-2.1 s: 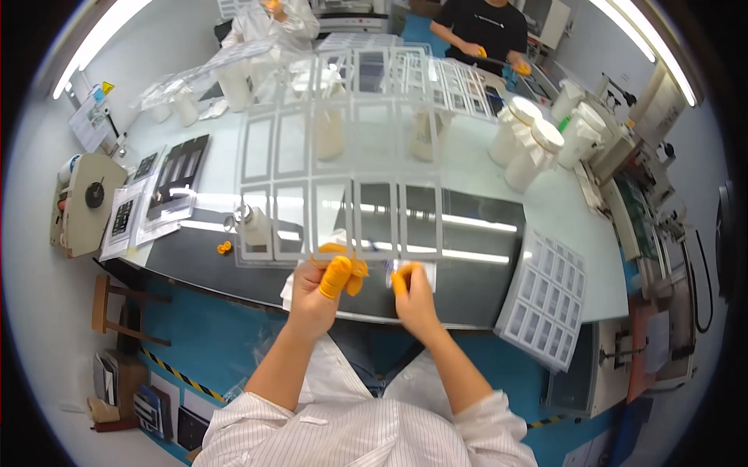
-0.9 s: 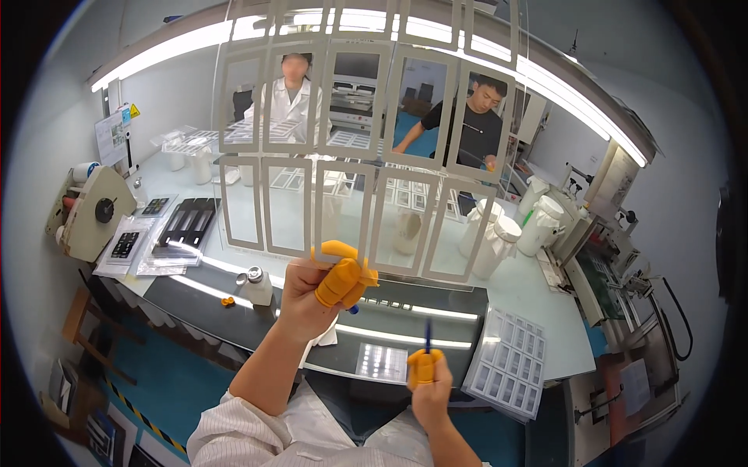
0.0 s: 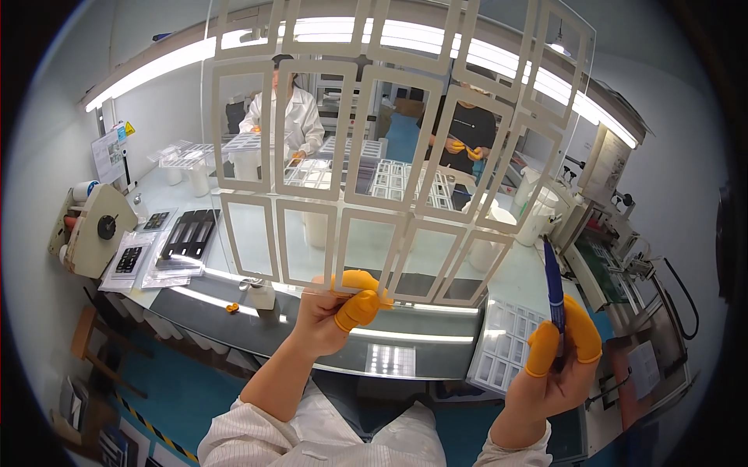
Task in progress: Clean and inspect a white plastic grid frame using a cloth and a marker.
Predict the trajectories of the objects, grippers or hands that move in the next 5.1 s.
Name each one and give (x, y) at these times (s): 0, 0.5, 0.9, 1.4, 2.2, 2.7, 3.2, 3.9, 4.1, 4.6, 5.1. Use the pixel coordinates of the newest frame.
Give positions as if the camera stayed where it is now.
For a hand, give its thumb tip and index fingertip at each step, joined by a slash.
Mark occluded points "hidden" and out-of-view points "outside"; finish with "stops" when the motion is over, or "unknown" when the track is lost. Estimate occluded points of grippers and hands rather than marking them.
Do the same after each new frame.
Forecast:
clear sheet with white grid frames: (388, 138) (391, 167) (375, 176) (338, 232) (311, 254) (319, 264) (341, 259) (344, 259) (350, 265) (365, 271) (372, 267)
blue marker: (556, 301) (511, 267) (492, 256) (539, 275) (544, 271) (528, 251) (557, 274) (604, 231) (586, 236) (602, 253) (601, 247)
left hand: (368, 308)/(378, 296) (378, 321)/(381, 312) (370, 320)/(373, 311) (347, 340)/(350, 339) (328, 355)/(335, 351) (337, 358)/(340, 355) (335, 357)/(341, 350) (337, 364)/(343, 360) (339, 367)/(346, 362) (349, 369)/(356, 362) (350, 374)/(357, 365)
right hand: (540, 330)/(565, 306) (495, 317)/(537, 290) (489, 307)/(518, 283) (533, 315)/(562, 287) (538, 306)/(569, 280) (515, 290)/(554, 271) (547, 302)/(573, 276) (585, 265)/(595, 243) (564, 258)/(558, 236) (561, 266)/(564, 250) (562, 259)/(567, 242)

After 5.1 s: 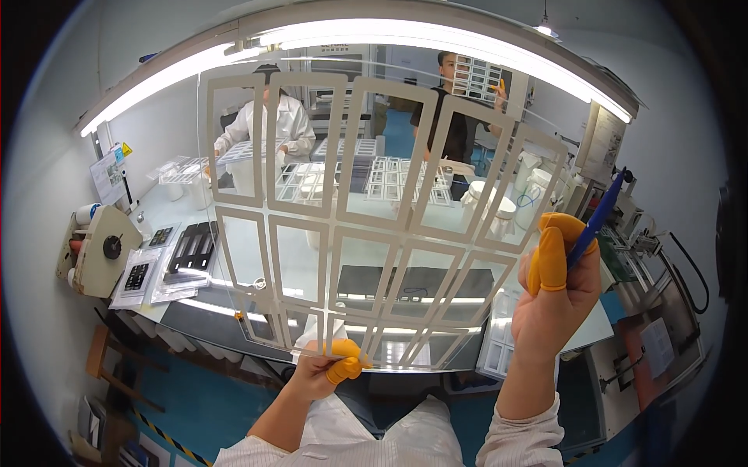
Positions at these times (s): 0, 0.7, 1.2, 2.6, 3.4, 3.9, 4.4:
clear sheet with white grid frames: (362, 263) (349, 243) (361, 256) (306, 173) (289, 175) (302, 189) (300, 127)
blue marker: (594, 224) (548, 235) (489, 232) (525, 242) (539, 245) (499, 243) (569, 226)
left hand: (353, 370)/(360, 361) (344, 365)/(354, 352) (355, 363)/(360, 352) (328, 321)/(341, 309) (329, 330)/(342, 314) (342, 332)/(350, 319) (321, 300)/(340, 280)
right hand: (553, 240)/(557, 222) (546, 269)/(564, 241) (494, 271)/(516, 243) (534, 283)/(549, 252) (534, 291)/(557, 263) (505, 291)/(527, 264) (563, 270)/(574, 246)

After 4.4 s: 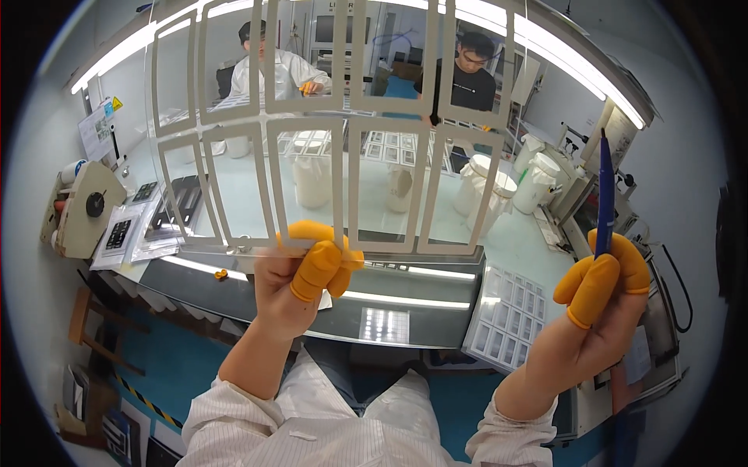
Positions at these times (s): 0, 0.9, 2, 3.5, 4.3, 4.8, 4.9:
clear sheet with white grid frames: (310, 58) (341, 40) (387, 63) (342, 49) (438, 100) (490, 115) (491, 112)
blue marker: (605, 216) (598, 177) (605, 200) (513, 244) (600, 174) (634, 211) (635, 215)
left hand: (315, 266)/(338, 243) (334, 227)/(363, 205) (348, 232)/(371, 193) (360, 246)/(377, 223) (411, 290)/(425, 271) (440, 307)/(440, 282) (426, 311)/(427, 282)
right hand: (596, 263)/(606, 238) (598, 208)/(580, 182) (546, 215)/(565, 189) (523, 264)/(552, 247) (589, 187)/(576, 167) (626, 205)/(611, 188) (627, 209)/(612, 194)

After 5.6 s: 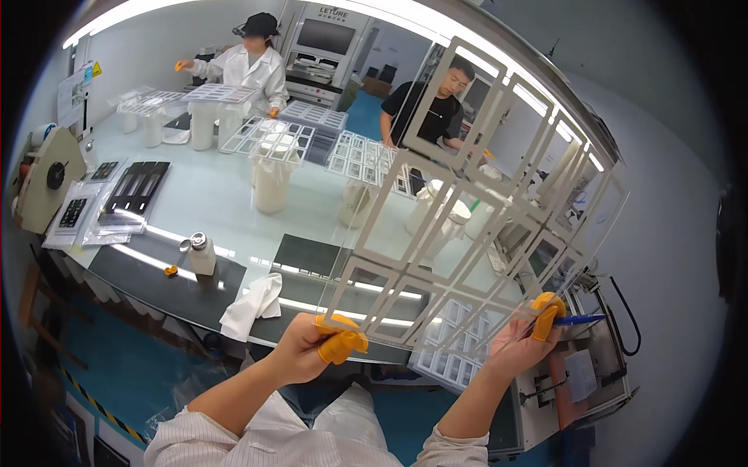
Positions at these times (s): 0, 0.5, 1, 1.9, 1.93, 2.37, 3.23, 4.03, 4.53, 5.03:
clear sheet with white grid frames: (473, 245) (467, 280) (474, 292) (475, 292) (475, 294) (477, 298) (470, 294) (479, 269) (479, 239) (404, 249)
blue marker: (563, 321) (556, 360) (559, 365) (559, 370) (557, 370) (558, 376) (554, 368) (561, 356) (564, 319) (493, 249)
left hand: (349, 348)/(358, 340) (356, 362)/(363, 359) (361, 373)/(368, 365) (358, 372)/(365, 366) (357, 371)/(364, 366) (355, 367)/(363, 364) (367, 385)/(374, 376) (370, 376)/(377, 366) (375, 367)/(387, 351) (352, 353)/(351, 347)
right hand: (554, 313)/(554, 300) (547, 354)/(550, 340) (550, 359)/(554, 346) (549, 362)/(552, 348) (549, 361)/(553, 348) (548, 370)/(552, 353) (542, 362)/(545, 348) (546, 346)/(549, 330) (557, 316)/(551, 299) (497, 268)/(514, 250)

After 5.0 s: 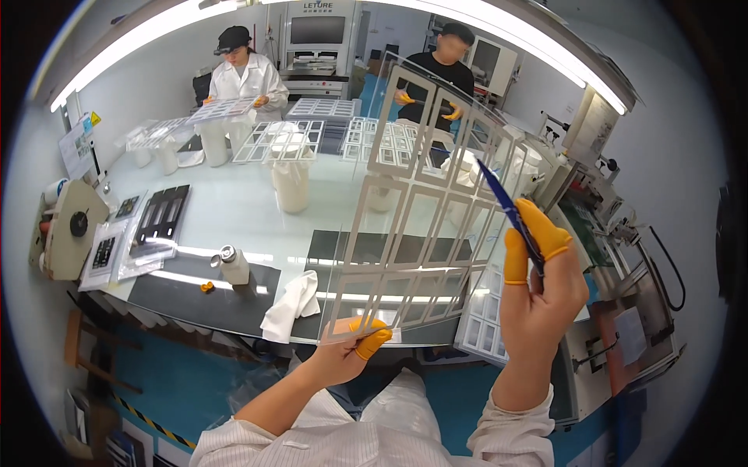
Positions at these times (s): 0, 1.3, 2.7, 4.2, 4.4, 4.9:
clear sheet with white grid frames: (427, 228) (351, 147) (386, 200) (483, 176) stops
blue marker: (514, 216) (400, 331) (398, 288) (392, 298) stops
blue marker cap: hidden (341, 292) (393, 273) (386, 281) stops
clear sheet with white grid frames: (485, 318) (485, 318) (485, 318) (485, 318) (485, 318) (468, 346)
left hand: (387, 343)/(385, 337) (294, 236)/(319, 247) (362, 278)/(373, 281) (364, 330)/(369, 341) (371, 338)/(374, 347) (400, 334)/(412, 336)
right hand: (521, 237)/(537, 215) (407, 346)/(416, 328) (421, 284)/(414, 277) (469, 286)/(484, 270) (454, 345)/(479, 321) (414, 379)/(423, 376)

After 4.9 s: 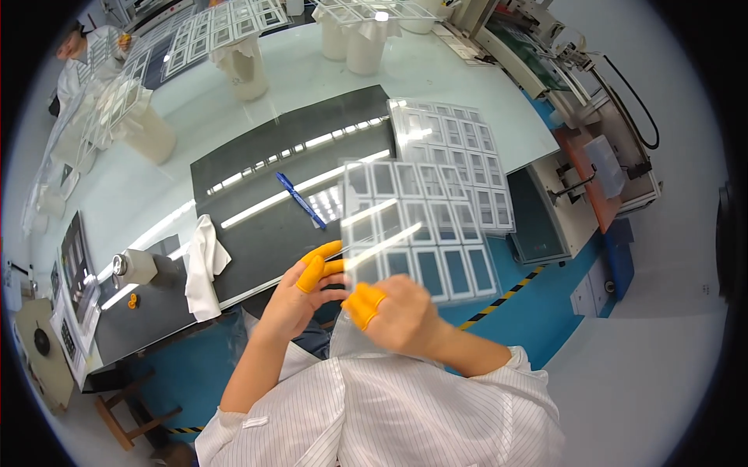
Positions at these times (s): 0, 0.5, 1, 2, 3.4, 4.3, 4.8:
clear sheet with white grid frames: (418, 231) (322, 246) (272, 304) (279, 310) (321, 227) (311, 174) (318, 134)
clear protective film: hidden hidden hidden (249, 284) (274, 393) hidden hidden
left hand: (317, 259)/(338, 248) (248, 288)/(252, 266) (231, 243)/(214, 217) (286, 323)/(271, 321) (290, 418)/(289, 415) (235, 318)/(218, 307) (311, 312)/(283, 293)
right hand: (362, 309)/(370, 304) (407, 230)/(417, 201) (307, 290)/(289, 269) (305, 292)/(299, 277) (389, 146)/(367, 147) (331, 143)/(332, 104) (229, 189)/(244, 191)

